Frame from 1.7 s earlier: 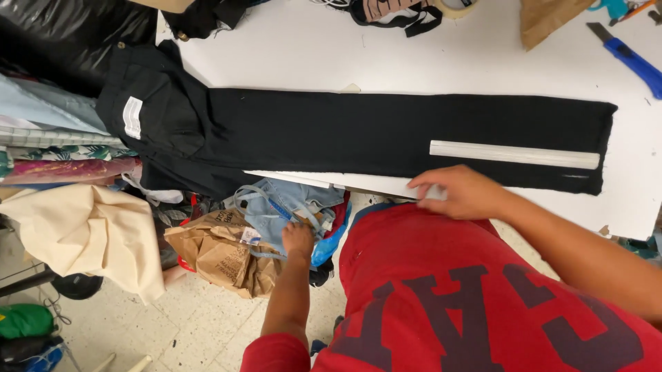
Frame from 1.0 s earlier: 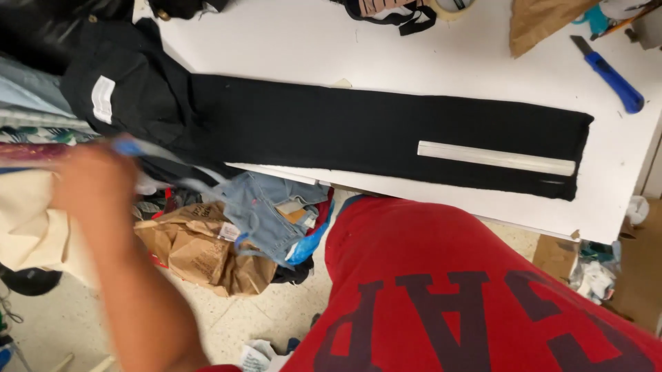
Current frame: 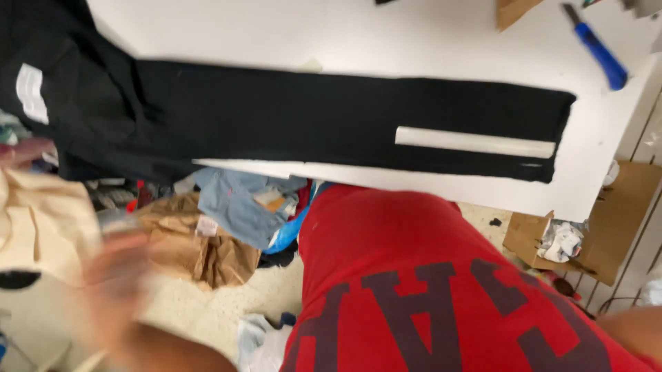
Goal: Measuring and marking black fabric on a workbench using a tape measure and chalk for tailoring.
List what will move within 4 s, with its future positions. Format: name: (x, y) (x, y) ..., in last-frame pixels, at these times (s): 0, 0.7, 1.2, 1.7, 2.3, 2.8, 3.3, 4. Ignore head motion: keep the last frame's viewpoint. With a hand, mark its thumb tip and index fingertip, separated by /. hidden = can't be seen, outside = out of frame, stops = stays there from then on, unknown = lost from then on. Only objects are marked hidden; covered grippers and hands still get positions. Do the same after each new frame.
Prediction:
blue and white tape measure: (119, 225) (338, 119) stops
silver ruler: (475, 143) (475, 143) (475, 143) (475, 143) (479, 158) (496, 159) (497, 148) (497, 148)
white tailor's chalk: hidden hidden hidden (552, 148) (552, 191) (530, 209) hidden hidden
left hand: (172, 283)/(186, 244) (421, 106)/(432, 95) (453, 142)/(454, 112) (478, 145)/(484, 118) (473, 165)/(483, 160) (458, 122)/(479, 107) (396, 106)/(389, 99) (454, 97)/(470, 89)
right hand: (571, 252)/(552, 243) (410, 139)/(417, 141) (521, 131)/(528, 114) (544, 117)/(552, 108) (539, 169)/(540, 150) (530, 176)/(531, 172) (417, 168)/(441, 163) (412, 167)/(448, 163)

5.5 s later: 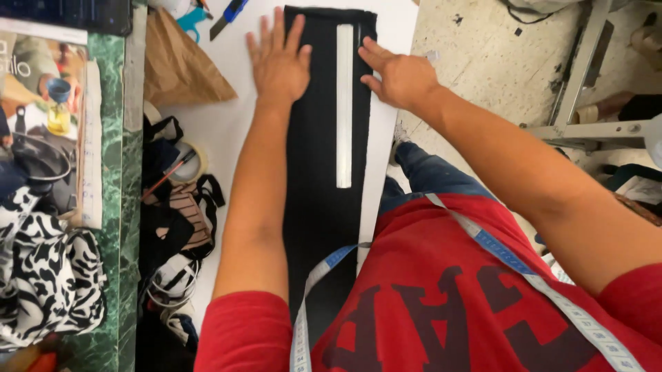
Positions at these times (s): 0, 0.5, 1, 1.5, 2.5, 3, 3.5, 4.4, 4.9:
silver ruler: (344, 105) (348, 105) (350, 106) (349, 108) (355, 158) stops
white tailor's chalk: hidden hidden hidden hidden hidden hidden (366, 66) (371, 97) (367, 109)
left hand: (308, 47)/(303, 16) (352, 76)/(360, 51) (348, 74)/(355, 50) (351, 90)/(355, 50) unknown
right hand: (365, 77)/(363, 49) (366, 76)/(363, 48) (366, 77)/(366, 46) (366, 78)/(366, 48) (375, 53)/(382, 56) unknown

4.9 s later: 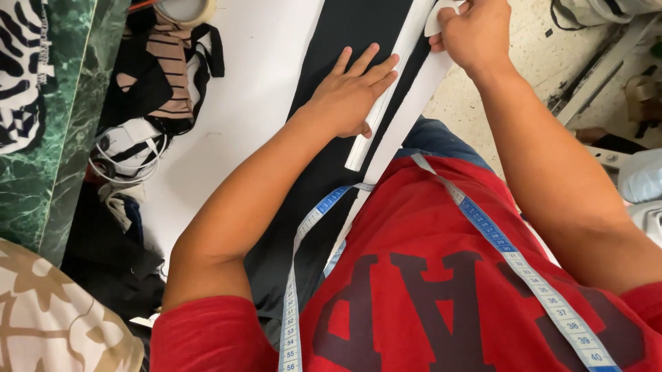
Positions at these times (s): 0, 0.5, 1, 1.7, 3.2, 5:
black trousers: (305, 196) (305, 196) (305, 196) (305, 196) (305, 196) (289, 279)
white tailor's chalk: (438, 19) (425, 40) (415, 63) (369, 176) outside hidden
left hand: (366, 135)/(394, 73) (362, 152)/(396, 71) (362, 151)/(398, 72) (364, 149)/(398, 70) (288, 105)/(266, 94) outside
right hand: (451, 13)/(461, 13) (434, 32)/(434, 23) (422, 55)/(423, 47) (368, 166)/(367, 166) outside outside

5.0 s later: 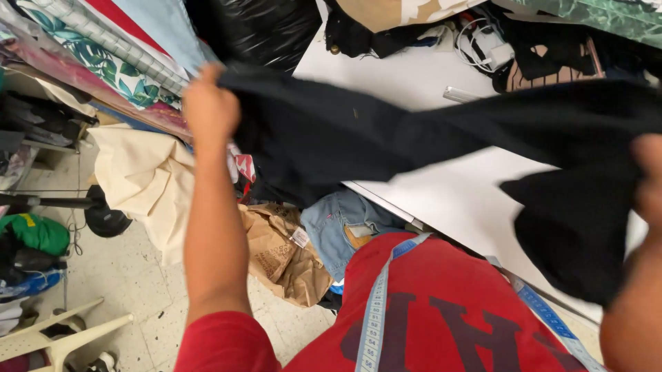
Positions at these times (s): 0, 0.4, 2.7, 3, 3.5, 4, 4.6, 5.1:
black trousers: (383, 139) (318, 44) (383, 186) (391, 171) (378, 169) (378, 169) (378, 169) (577, 200)
left hand: (219, 92)/(226, 75) (122, 26)/outside (302, 44)/(285, 34) (368, 49)/(371, 43) (499, 192)/(512, 166) (587, 257)/(620, 233) outside outside
right hand: (636, 176)/(634, 169) (421, 158)/(419, 144) outside outside (587, 247)/(615, 236) (648, 267)/outside outside outside

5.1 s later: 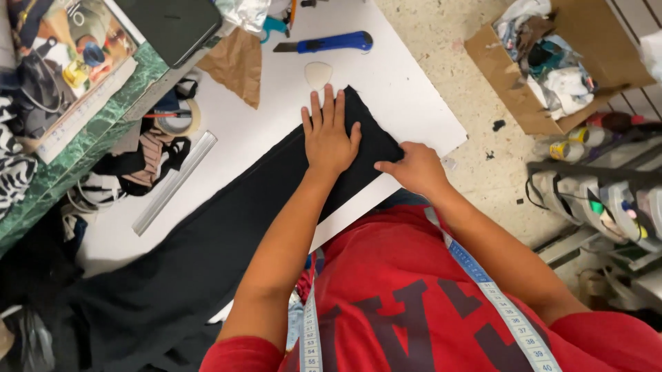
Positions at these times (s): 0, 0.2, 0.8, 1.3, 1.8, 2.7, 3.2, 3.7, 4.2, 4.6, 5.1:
black trousers: (233, 232) (237, 222) (209, 235) (208, 239) (211, 239) (219, 236) stops
blue and white tape measure: (486, 287) (486, 287) (486, 287) (486, 287) (486, 287) (486, 287) outside (258, 351) (365, 306) (380, 248) (383, 230)
left hand: (358, 123)/(341, 92) (340, 108)/(336, 94) (351, 109)/(347, 103) (352, 108)/(352, 89) (355, 102)/(358, 88) (371, 144)/(363, 108) (291, 298)/(315, 268) (292, 230)/(301, 227) (324, 192)/(322, 187) (332, 140)/(336, 118) (361, 155)/(355, 127)
right hand: (379, 166)/(399, 150) (383, 166)/(395, 155) (382, 170)/(395, 162) (397, 159)/(406, 155) (392, 166)/(410, 150) (368, 214)/(371, 184) (360, 247)/(349, 227) (308, 305)/(298, 279) (367, 252)/(373, 237) (378, 167)/(381, 165) (382, 163)/(380, 167)

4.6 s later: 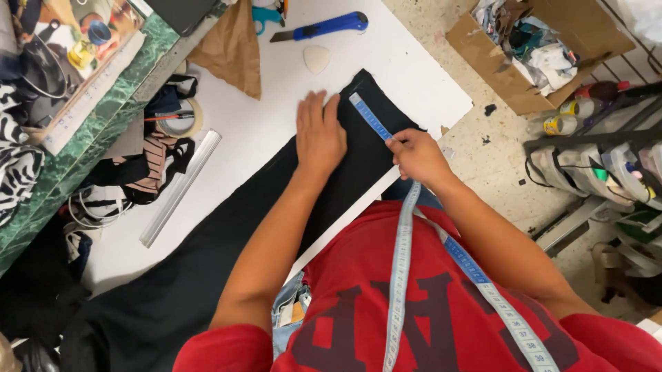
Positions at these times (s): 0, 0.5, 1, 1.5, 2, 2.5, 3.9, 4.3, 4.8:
blue and white tape measure: (408, 212) (415, 205) (413, 211) (416, 212) (419, 210) (416, 213) (419, 208) stops
left hand: (338, 121)/(340, 96) (369, 132)/(360, 103) (372, 134)/(363, 104) (373, 135)/(361, 103) (394, 139)/(359, 105) (398, 143)/(359, 106) (396, 145)/(360, 105) (396, 145)/(360, 106) (394, 137)/(361, 105)
right hand: (389, 140)/(390, 140) (392, 136)/(390, 142) (390, 138)/(390, 153) (388, 138)/(388, 153) (405, 160)/(411, 173) (406, 161)/(416, 170) (404, 161)/(416, 168) (404, 160)/(417, 169) (406, 170)/(410, 163)

